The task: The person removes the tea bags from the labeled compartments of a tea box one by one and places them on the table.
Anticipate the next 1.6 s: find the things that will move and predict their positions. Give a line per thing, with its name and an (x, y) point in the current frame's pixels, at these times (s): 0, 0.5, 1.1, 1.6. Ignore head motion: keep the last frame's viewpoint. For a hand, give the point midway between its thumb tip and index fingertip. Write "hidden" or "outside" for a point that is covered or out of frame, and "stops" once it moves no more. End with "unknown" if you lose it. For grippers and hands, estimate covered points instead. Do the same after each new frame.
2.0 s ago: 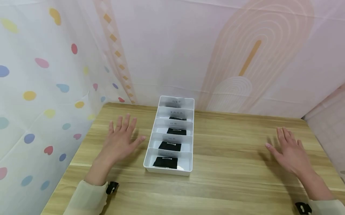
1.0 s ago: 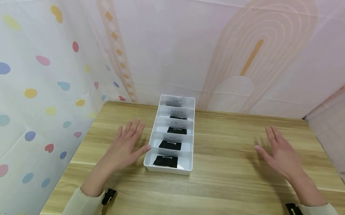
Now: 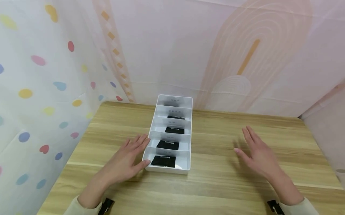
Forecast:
right hand: (231, 137) (215, 141) (197, 146) (179, 153)

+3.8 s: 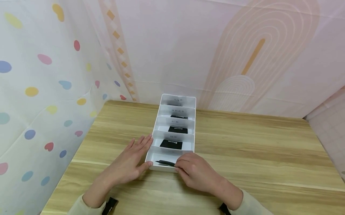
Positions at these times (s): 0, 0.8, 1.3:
white and black tea bag: (168, 163) (171, 163) (177, 157)
right hand: (168, 167) (171, 160) (177, 152)

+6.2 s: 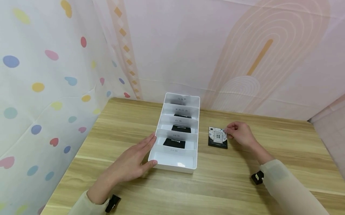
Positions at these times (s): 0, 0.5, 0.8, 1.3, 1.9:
right hand: (217, 129) (220, 125) (220, 124) (216, 127) (199, 134)

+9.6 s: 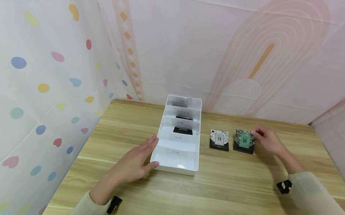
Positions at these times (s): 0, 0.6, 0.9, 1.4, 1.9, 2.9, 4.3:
right hand: (242, 133) (239, 133) (239, 135) (238, 135) (241, 132) (240, 126) (202, 127)

